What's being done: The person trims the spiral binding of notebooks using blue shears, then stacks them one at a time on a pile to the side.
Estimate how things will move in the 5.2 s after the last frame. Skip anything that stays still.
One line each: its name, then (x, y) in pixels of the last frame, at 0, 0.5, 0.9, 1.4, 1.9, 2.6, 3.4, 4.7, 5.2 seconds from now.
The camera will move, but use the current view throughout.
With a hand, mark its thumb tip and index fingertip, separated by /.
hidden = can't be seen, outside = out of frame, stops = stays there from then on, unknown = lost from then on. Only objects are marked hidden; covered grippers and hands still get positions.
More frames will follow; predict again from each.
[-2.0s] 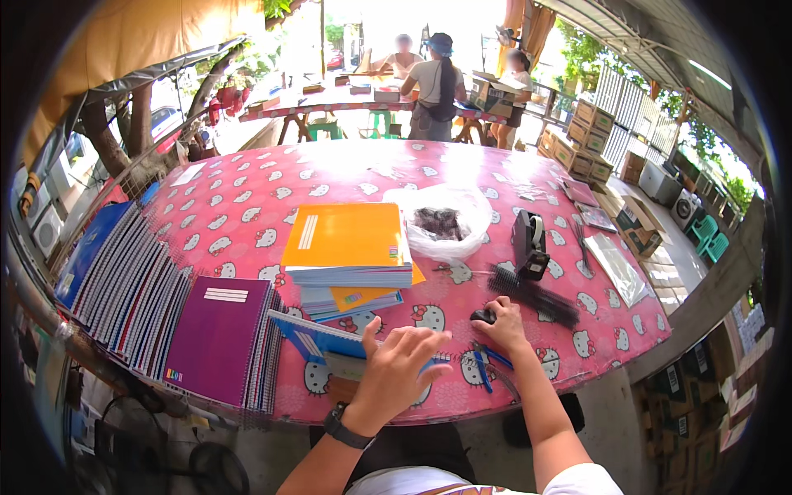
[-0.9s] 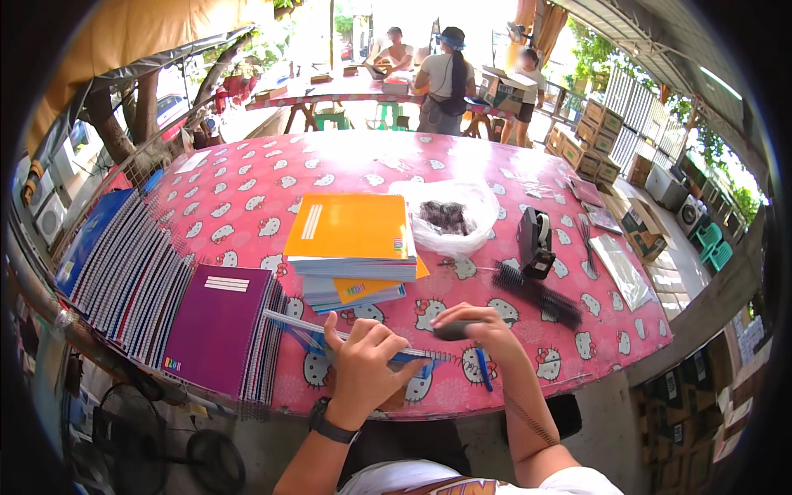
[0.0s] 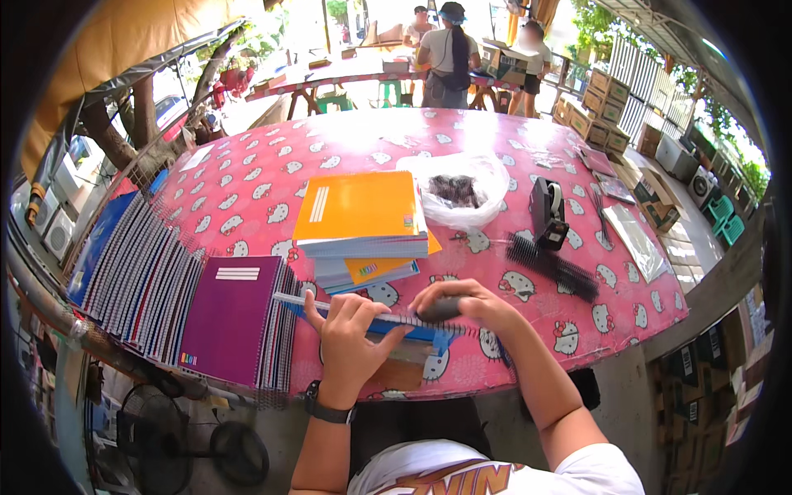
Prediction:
blue spiral notebook: (369, 324) (367, 322) (372, 322) (375, 323) (380, 318) (377, 320) (396, 312) (403, 301) (390, 296)
black rubber coil-spinning pad: (442, 308) (420, 301) (421, 297) (399, 281) (368, 279) (324, 280) (534, 295) stops
blue shears: (502, 350) (502, 350) (502, 350) (502, 350) (502, 350) (502, 350) (502, 350) (382, 373) (502, 325)
wooden notebook holder: (398, 366) (398, 366) (398, 366) (398, 366) (398, 366) (398, 366) (404, 350) (423, 325) (417, 329)
left hand: (406, 327)/(385, 315) (399, 323)/(379, 297) (403, 327)/(371, 280) (349, 305)/(297, 264) (309, 296)/(287, 272) (306, 301)/(288, 280) (356, 329)/(342, 324) (358, 338)/(346, 328) (349, 319)/(338, 304)
right hand: (489, 303)/(428, 309) (424, 310)/(413, 300) (414, 294)/(395, 292) (394, 281)/(375, 282) (371, 272)/(350, 276) (333, 261)/(323, 275) (532, 309)/(544, 298) (392, 402)/(386, 363) (498, 341)/(506, 316)

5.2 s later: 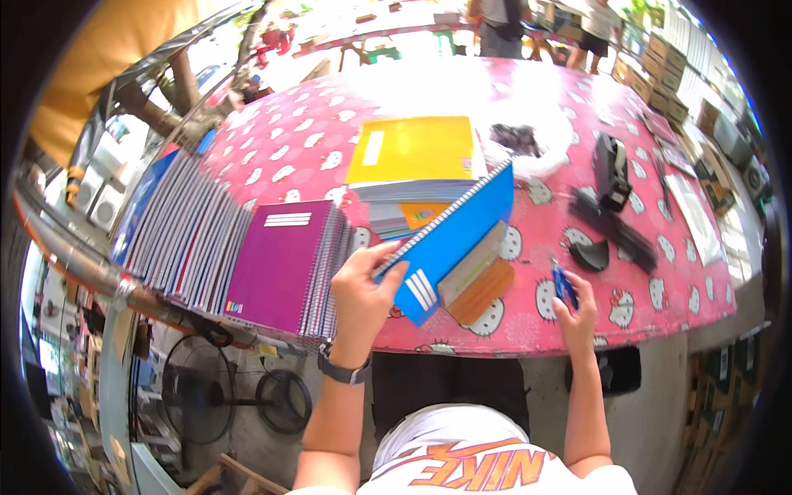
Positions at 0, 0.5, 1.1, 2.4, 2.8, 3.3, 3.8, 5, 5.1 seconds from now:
blue spiral notebook: (450, 240) (325, 183) (306, 140) (145, 183) stops
blue shears: (563, 285) (570, 283) (583, 283) stops
left hand: (405, 263)/(394, 247) (279, 183)/(275, 155) (229, 215)/(198, 188) (157, 191)/(143, 194) (155, 193)/(145, 183) (417, 190)/(412, 166) (459, 181)/(450, 161) stops
right hand: (558, 302)/(568, 275) (569, 297)/(581, 280) (391, 234)/(392, 175) (545, 285)/(543, 278) (503, 213)/(505, 197) (486, 183)/(490, 170) (495, 186)/(488, 172) (488, 180)/(487, 163) (487, 178)/(490, 163)

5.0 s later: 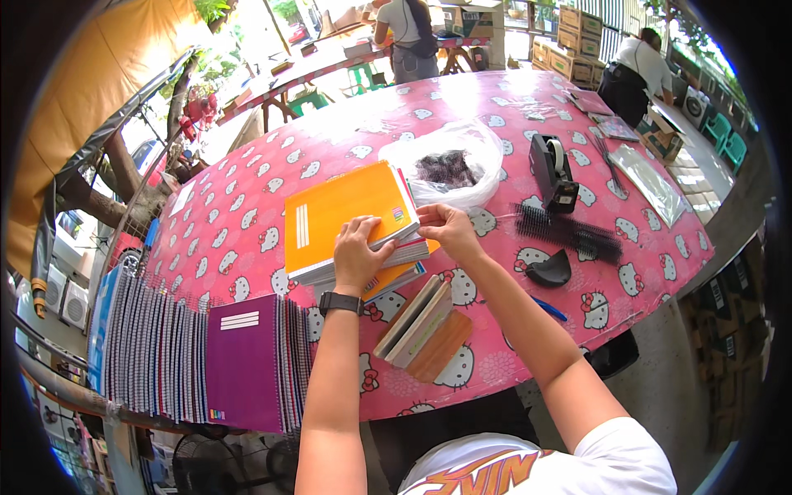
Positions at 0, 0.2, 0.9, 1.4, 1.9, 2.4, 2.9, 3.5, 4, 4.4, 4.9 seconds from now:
stack of unbound notebooks: (355, 244) (355, 244) (355, 244) (355, 244) (380, 237) (381, 237) (390, 231) (394, 235) (391, 236) stops
left hand: (394, 240)/(377, 220) (395, 238)/(378, 220) (395, 237)/(377, 221) (379, 226)/(376, 207) (408, 256)/(399, 224) (409, 258)/(399, 228) (403, 256)/(394, 227) (406, 259)/(395, 225) (400, 251)/(394, 223) stops
right hand: (421, 230)/(417, 212) (419, 229)/(420, 211) (414, 221)/(419, 206) (419, 225)/(428, 229) (429, 246)/(426, 244) (424, 254)/(424, 245) (422, 259)/(422, 248) (426, 266)/(417, 246) (416, 262)/(416, 245) (416, 256)/(416, 243) (418, 254)/(416, 241)

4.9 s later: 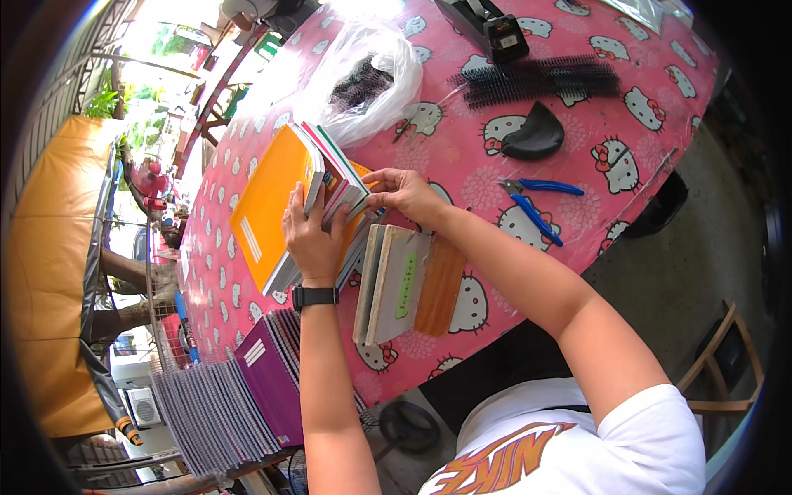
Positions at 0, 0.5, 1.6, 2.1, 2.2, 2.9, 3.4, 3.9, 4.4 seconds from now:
orange notebook cover: (271, 205) (273, 203) (269, 203) (268, 204) (264, 206) (277, 220) (287, 229) hidden hidden
blue hole-punched notebook cover: hidden hidden (353, 211) (354, 198) (353, 196) (319, 76) (267, 140) (283, 219) (278, 220)
stack of unbound notebooks: (318, 203) (321, 197) (322, 193) (319, 190) (312, 193) (207, 196) (306, 252) stops
left hand: (345, 207)/(322, 186) (352, 210)/(320, 184) (341, 211)/(311, 188) (342, 210)/(311, 181) (338, 213)/(309, 184) (243, 229)/(209, 219) (346, 232)/(343, 214) (349, 237)/(344, 211) (347, 235)/(345, 208)
right hand: (366, 198)/(362, 183) (357, 190)/(359, 179) (360, 197)/(358, 190) (350, 194)/(353, 187) (351, 191)/(354, 187) (377, 53)/(381, 48) (350, 117)/(351, 114) (332, 183)/(335, 192) (329, 186)/(331, 179)

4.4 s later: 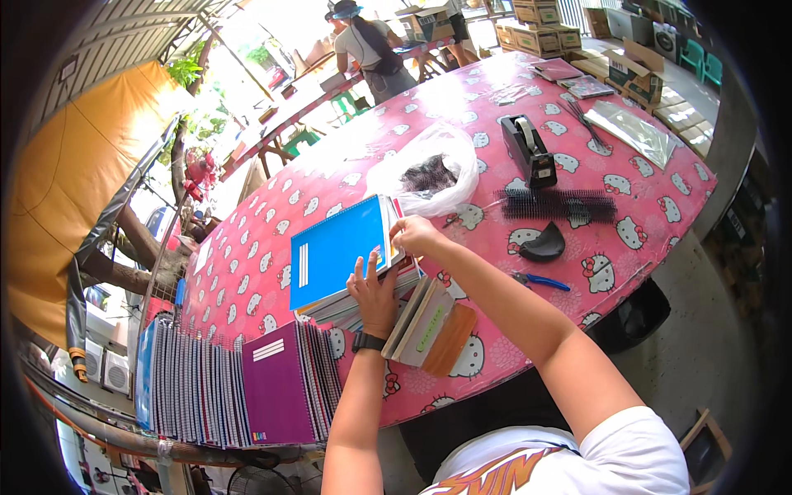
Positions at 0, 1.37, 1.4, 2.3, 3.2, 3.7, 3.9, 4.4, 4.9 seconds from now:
blue hole-punched notebook cover: (339, 252) (322, 193) (304, 186) (342, 262) (352, 279) (397, 282) (388, 288) (425, 328) (398, 358)
stack of unbound notebooks: (350, 283) (332, 216) (316, 207) (357, 262) stops
left hand: (387, 285)/(395, 263) (335, 239)/(315, 228) (324, 234)/(303, 223) (415, 279)/(394, 256) (328, 338)/(320, 329) (348, 337)/(340, 332) (347, 343)/(341, 341) (375, 362)/(338, 345) (314, 361)/(313, 343)
right hand: (388, 242)/(390, 239) (544, 152)/(536, 145) (535, 161)/(526, 154) (406, 218)/(413, 230) (440, 255)/(433, 242) (448, 248)/(443, 238) (459, 263)/(449, 253) (484, 321)/(479, 286) (545, 229)/(537, 223)

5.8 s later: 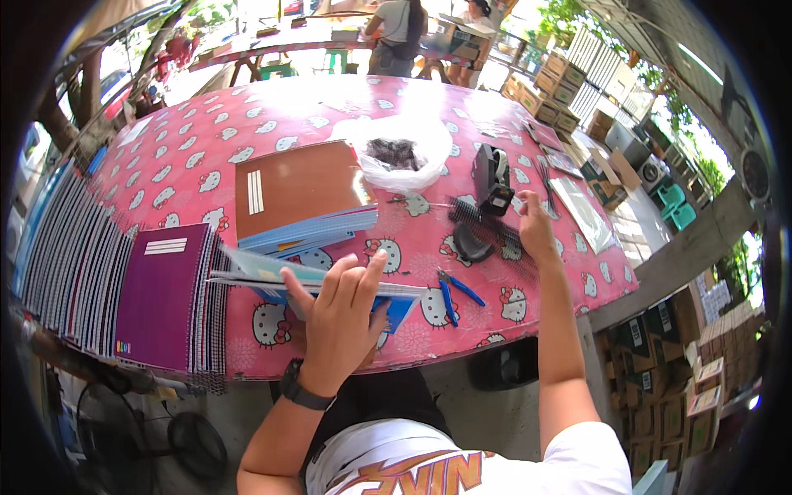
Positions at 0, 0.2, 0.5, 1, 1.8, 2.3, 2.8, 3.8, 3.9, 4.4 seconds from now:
black rubber coil-spinning pad: (471, 244) (471, 244) (471, 244) (471, 244) (462, 234) (431, 228) (409, 233) (395, 290) (392, 275) (389, 271)
blue hole-punched notebook cover: (324, 297) (307, 291) (308, 287) (306, 284) (287, 287) (283, 286) (281, 282) (310, 299) (336, 299) (332, 301)
black spiral coil: (525, 229) (511, 251) (466, 301) (458, 297) (424, 321) (435, 325) (450, 322) (433, 318) (420, 324) (451, 318)
left hand: (386, 316)/(376, 277) (399, 309)/(377, 279) (420, 303)/(404, 282) (414, 298)/(409, 264) (407, 318)/(396, 308) (405, 315)/(395, 304) (398, 307)/(393, 303) (349, 304)/(322, 291) (350, 306)/(326, 292) (327, 304)/(310, 281)
right hand: (517, 212)/(517, 201) (498, 235)/(495, 214) (460, 302)/(445, 276) (447, 300)/(436, 281) (454, 251)/(462, 239) (418, 245)/(433, 230) (399, 257)/(415, 226) (411, 276)/(377, 275) (383, 289)/(389, 268) (383, 271)/(362, 266)

